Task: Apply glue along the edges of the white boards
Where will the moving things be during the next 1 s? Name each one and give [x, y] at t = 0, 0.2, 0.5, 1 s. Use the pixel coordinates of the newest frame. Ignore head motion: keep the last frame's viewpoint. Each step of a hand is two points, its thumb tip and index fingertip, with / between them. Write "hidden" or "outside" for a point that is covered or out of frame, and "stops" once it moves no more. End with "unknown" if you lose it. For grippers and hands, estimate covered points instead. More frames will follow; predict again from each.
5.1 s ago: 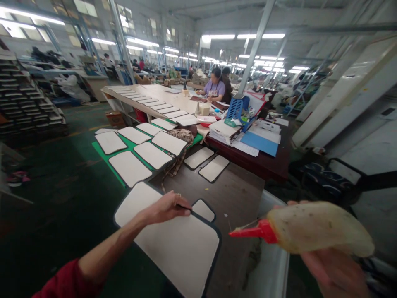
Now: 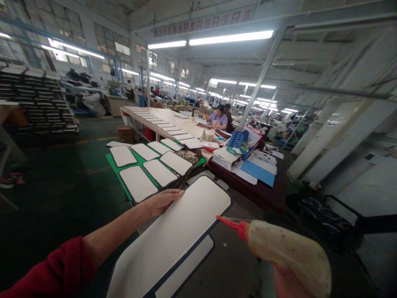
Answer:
glue squeeze bottle with red nozzle: [282, 251] [275, 245] [264, 239] [258, 239]
right hand: [275, 260]/[295, 242] [269, 251]/[287, 236] [264, 243]/[276, 230] [257, 246]/[268, 232]

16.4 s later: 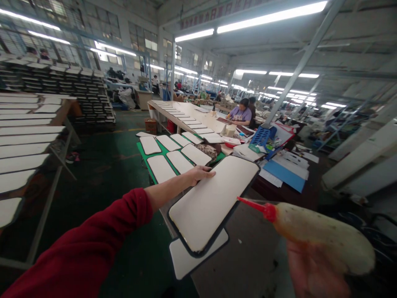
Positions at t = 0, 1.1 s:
glue squeeze bottle with red nozzle: [313, 232] [275, 221]
left hand: [220, 174]/[216, 172] [222, 186]/[225, 177]
right hand: [312, 232]/[331, 218] [270, 227]/[289, 222]

